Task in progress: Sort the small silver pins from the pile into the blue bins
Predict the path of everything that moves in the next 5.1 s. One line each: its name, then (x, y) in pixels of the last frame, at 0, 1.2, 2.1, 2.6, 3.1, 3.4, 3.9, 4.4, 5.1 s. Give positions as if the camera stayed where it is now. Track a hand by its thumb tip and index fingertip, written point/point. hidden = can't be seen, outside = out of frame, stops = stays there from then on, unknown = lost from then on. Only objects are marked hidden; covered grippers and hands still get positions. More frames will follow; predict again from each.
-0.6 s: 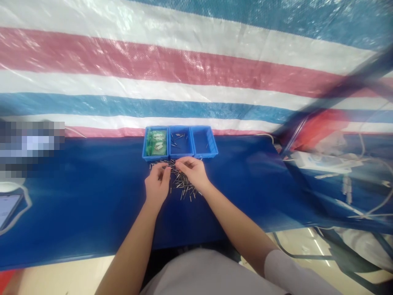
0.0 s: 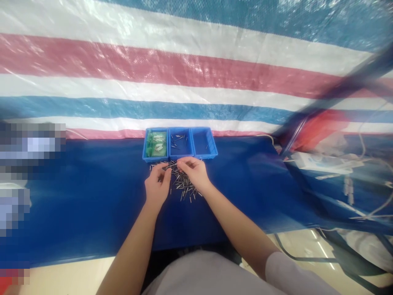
small silver pin: (175, 164) (174, 167) (175, 165) (179, 155) hidden hidden hidden hidden hidden
right hand: (177, 163)/(178, 164) (176, 164)/(176, 165) (177, 163)/(178, 164) (182, 159)/(181, 154) (172, 177)/(170, 173) (173, 175)/(170, 174) (172, 176)/(168, 173) (174, 167)/(172, 163) (172, 170)/(172, 167)

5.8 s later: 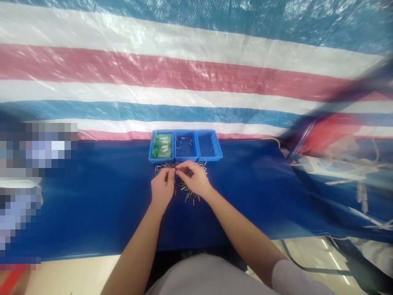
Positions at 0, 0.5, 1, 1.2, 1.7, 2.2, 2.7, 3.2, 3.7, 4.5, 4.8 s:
small silver pin: (176, 169) (178, 169) (177, 169) (178, 170) (176, 169) (177, 167) (175, 171) (177, 169) (177, 168) (179, 167) (192, 155)
right hand: (178, 171)/(177, 169) (182, 167)/(181, 177) (180, 170)/(178, 175) (181, 168)/(180, 176) (177, 173)/(174, 171) (178, 169)/(179, 168) (176, 172)/(176, 170) (178, 170)/(178, 168) (178, 169)/(179, 167) (180, 167)/(181, 166) (195, 155)/(195, 154)

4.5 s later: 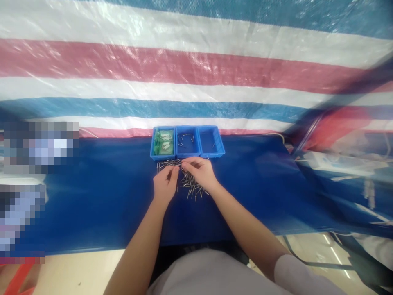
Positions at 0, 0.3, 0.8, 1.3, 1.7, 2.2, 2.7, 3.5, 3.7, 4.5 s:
small silver pin: (181, 164) (194, 152) hidden hidden hidden hidden hidden hidden hidden hidden
right hand: (182, 164)/(182, 163) (196, 151)/(197, 151) (191, 157)/(189, 156) (182, 172)/(179, 171) (181, 171)/(178, 172) (182, 165)/(181, 161) (180, 168)/(181, 161) (180, 167)/(182, 164) (180, 168)/(182, 164) (180, 167)/(179, 166)

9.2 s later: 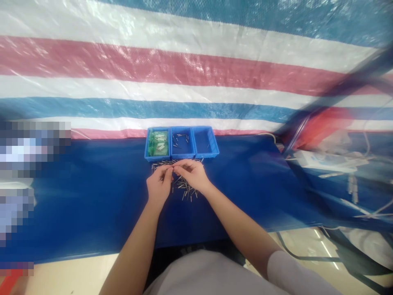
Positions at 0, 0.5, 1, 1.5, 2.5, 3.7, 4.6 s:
small silver pin: (173, 166) (173, 165) (171, 168) (172, 167) (174, 167) (178, 160) (193, 149)
left hand: (171, 169)/(171, 166) (171, 169)/(170, 166) (169, 169)/(171, 176) (170, 171)/(172, 168) stops
right hand: (174, 167)/(173, 167) (174, 167)/(174, 165) (173, 169)/(172, 167) (174, 168)/(172, 167) (175, 165)/(175, 168) (182, 158)/(180, 160) (199, 148)/(198, 145)

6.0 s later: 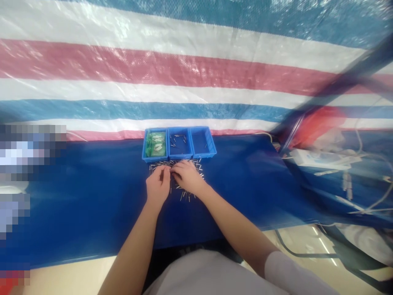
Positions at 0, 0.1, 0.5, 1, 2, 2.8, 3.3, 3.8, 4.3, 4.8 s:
right hand: (175, 174)/(169, 173) (175, 173)/(170, 173) (174, 171)/(169, 172) (175, 172)/(171, 169) (175, 166)/(175, 167) (172, 172)/(173, 167) (177, 164)/(178, 162) (174, 165)/(176, 164) (172, 169)/(172, 168) (176, 165)/(173, 163)

